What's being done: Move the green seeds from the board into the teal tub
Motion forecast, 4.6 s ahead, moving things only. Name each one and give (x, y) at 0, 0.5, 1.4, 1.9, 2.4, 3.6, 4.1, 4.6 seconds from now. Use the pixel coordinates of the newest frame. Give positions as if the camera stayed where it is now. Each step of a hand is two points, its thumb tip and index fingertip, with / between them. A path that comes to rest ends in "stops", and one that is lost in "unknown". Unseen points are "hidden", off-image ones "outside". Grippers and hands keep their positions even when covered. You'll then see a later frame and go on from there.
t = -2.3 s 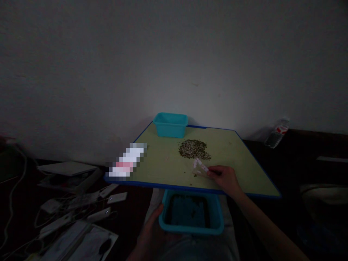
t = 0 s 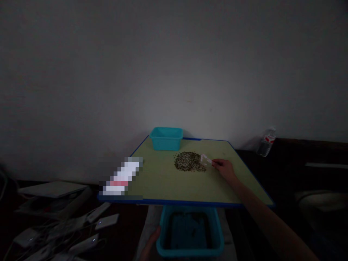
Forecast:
small clear plastic scraper: (206, 160) (208, 158) (203, 161) (196, 160) (195, 163) (192, 169) (192, 167) (194, 167)
left hand: (165, 226)/(174, 224) (160, 223)/(170, 221) (167, 228)/(170, 230) (166, 219)/(169, 220) (167, 221)/(171, 223) (167, 220)/(171, 220) (165, 221)/(171, 220) (164, 222)/(168, 220)
right hand: (214, 163)/(212, 162) (216, 162)/(214, 162) (210, 162)/(208, 163) (205, 164)/(203, 163) (203, 166)/(202, 165) (201, 170)/(199, 170) stops

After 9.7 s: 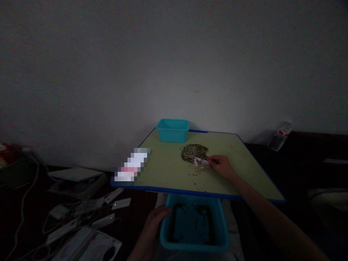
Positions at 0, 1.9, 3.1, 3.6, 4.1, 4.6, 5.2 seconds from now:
small clear plastic scraper: (201, 162) (198, 159) (193, 179) (192, 181) (213, 154) (211, 155) (208, 158)
right hand: (210, 161)/(207, 162) (207, 161)/(205, 161) (204, 183)/(201, 184) (203, 185)/(201, 187) (221, 158)/(219, 157) (220, 159)/(217, 158) (217, 161)/(214, 160)

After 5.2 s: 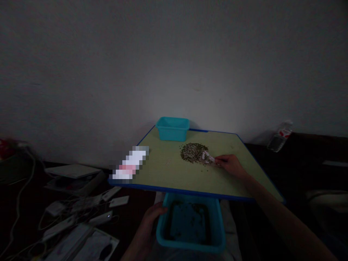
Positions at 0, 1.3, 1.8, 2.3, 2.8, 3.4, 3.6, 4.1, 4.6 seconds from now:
small clear plastic scraper: (208, 157) (206, 158) (206, 159) (205, 160) (203, 163) (199, 177) (197, 179) (204, 171) (223, 162)
right hand: (218, 161)/(214, 160) (216, 161)/(212, 160) (215, 163)/(213, 162) (215, 164)/(212, 163) (213, 166)/(210, 166) (210, 181)/(207, 182) (209, 183)/(205, 184) (216, 176)/(212, 177) (234, 167)/(230, 166)

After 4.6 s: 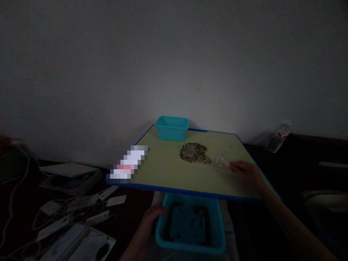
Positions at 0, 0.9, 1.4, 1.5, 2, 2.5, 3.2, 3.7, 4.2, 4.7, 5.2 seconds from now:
small clear plastic scraper: (222, 162) (217, 160) (216, 160) (216, 160) (214, 161) (213, 160) (211, 159) (208, 159) (206, 159) stops
right hand: (233, 167)/(229, 166) (228, 164)/(224, 163) (227, 165)/(223, 164) (227, 165)/(223, 163) (225, 165)/(221, 164) (224, 165)/(220, 164) (221, 164)/(217, 163) (219, 164)/(214, 163) (217, 163)/(213, 163) stops

